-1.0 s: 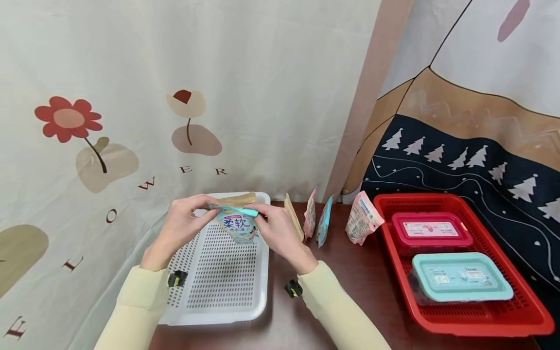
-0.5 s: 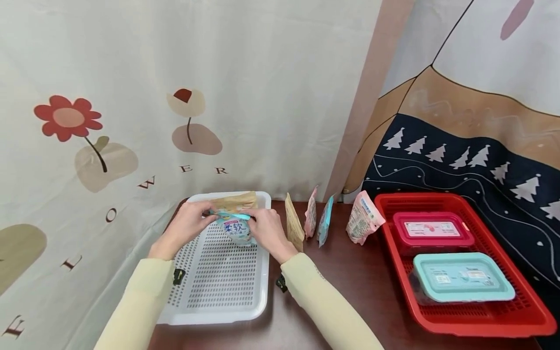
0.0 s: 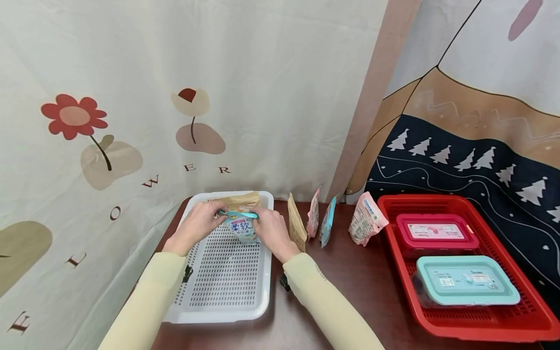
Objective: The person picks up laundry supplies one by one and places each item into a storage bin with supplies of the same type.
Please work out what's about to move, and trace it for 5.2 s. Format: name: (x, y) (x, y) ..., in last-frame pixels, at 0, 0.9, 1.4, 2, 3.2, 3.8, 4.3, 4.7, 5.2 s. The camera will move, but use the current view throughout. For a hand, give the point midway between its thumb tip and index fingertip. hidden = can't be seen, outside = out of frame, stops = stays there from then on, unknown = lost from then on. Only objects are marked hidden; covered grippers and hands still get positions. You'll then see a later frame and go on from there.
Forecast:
yellow laundry pouch: (297, 224) (297, 224) (297, 224) (297, 224) (300, 225) (298, 232) (301, 234) (298, 239) (291, 240)
left hand: (218, 216) (223, 216) (238, 213) (274, 206) (287, 208) (282, 211) (283, 213) (278, 220) (267, 221)
right hand: (243, 214) (247, 221) (267, 227) (300, 228) (291, 231) (293, 232) (302, 232) (304, 236) (299, 233)

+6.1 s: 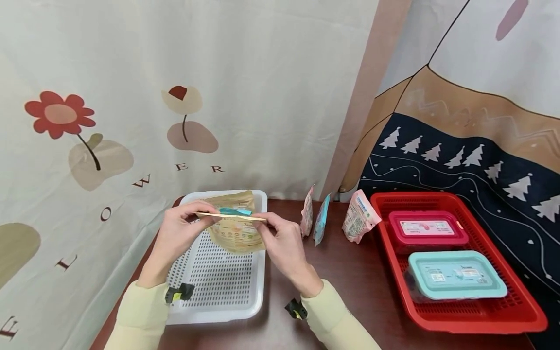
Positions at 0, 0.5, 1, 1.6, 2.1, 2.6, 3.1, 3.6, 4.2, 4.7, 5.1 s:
yellow laundry pouch: (237, 233) (222, 238) (226, 242) (230, 243) (235, 242) stops
left hand: (210, 217) (198, 223) (199, 230) (201, 231) (206, 228) (218, 229) (238, 227) (266, 221) (299, 215) (326, 202) (330, 202)
right hand: (243, 220) (229, 226) (229, 229) (231, 231) (241, 227) (266, 231) (293, 230) (322, 231) (352, 221) (364, 211) (360, 211)

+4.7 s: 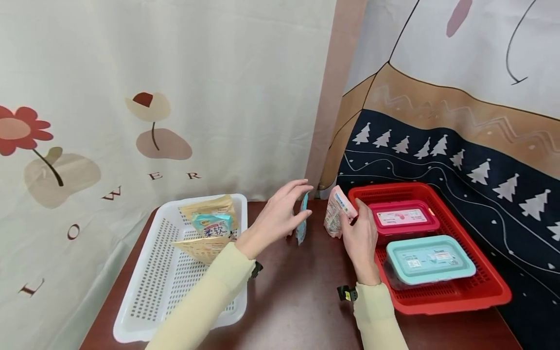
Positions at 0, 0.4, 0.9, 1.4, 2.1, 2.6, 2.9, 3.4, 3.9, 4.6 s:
pink laundry pouch: (338, 212) (337, 211) (336, 214) (335, 224) (337, 230) (339, 232) (342, 232) (334, 234) (311, 242) (263, 249)
left hand: (304, 201) (308, 200) (317, 203) (332, 203) (326, 212) (326, 214) (328, 215) (321, 218) (294, 227) (240, 235)
right hand: (342, 206) (339, 207) (340, 213) (340, 219) (342, 223) (346, 223) (350, 223) (347, 222) (322, 230) (269, 236)

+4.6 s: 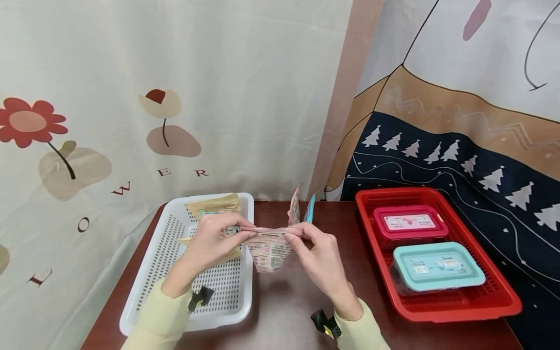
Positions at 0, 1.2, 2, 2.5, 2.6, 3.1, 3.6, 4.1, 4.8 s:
pink laundry pouch: (270, 249) (217, 261) (220, 261) (218, 261) (218, 261) (211, 253) stops
left hand: (247, 234) (192, 250) (194, 253) (190, 251) (189, 251) (191, 244) (218, 242) (251, 233) (287, 226)
right hand: (276, 236) (223, 245) (222, 246) (223, 244) (225, 243) (246, 241) (280, 235) (307, 223) (302, 213)

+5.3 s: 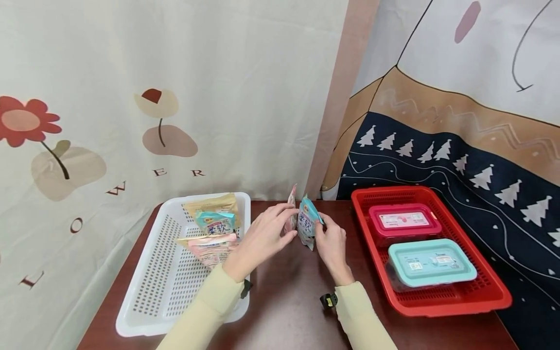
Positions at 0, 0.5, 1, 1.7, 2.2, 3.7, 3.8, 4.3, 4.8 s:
teal laundry pouch: (307, 224) (316, 236) (315, 239) (314, 240) (312, 241) (270, 249) (264, 250) (234, 255) (217, 263)
left hand: (290, 222) (301, 222) (305, 220) (302, 229) (298, 230) (249, 238) (242, 238) (212, 243) (191, 252)
right hand: (309, 217) (318, 226) (318, 228) (318, 230) (317, 231) (276, 239) (271, 240) (243, 244) (223, 252)

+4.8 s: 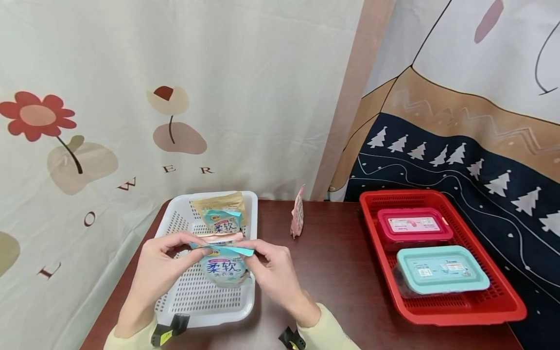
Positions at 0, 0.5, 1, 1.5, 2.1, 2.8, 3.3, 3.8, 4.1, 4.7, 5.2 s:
left hand: (197, 249) (187, 255) (193, 259) (194, 265) (197, 253) (235, 226) (270, 216) (290, 202) (292, 200) (285, 207) (288, 206)
right hand: (229, 251) (219, 254) (222, 256) (224, 261) (239, 257) (302, 232) (330, 221) (336, 213) (332, 208) (314, 190) (295, 189)

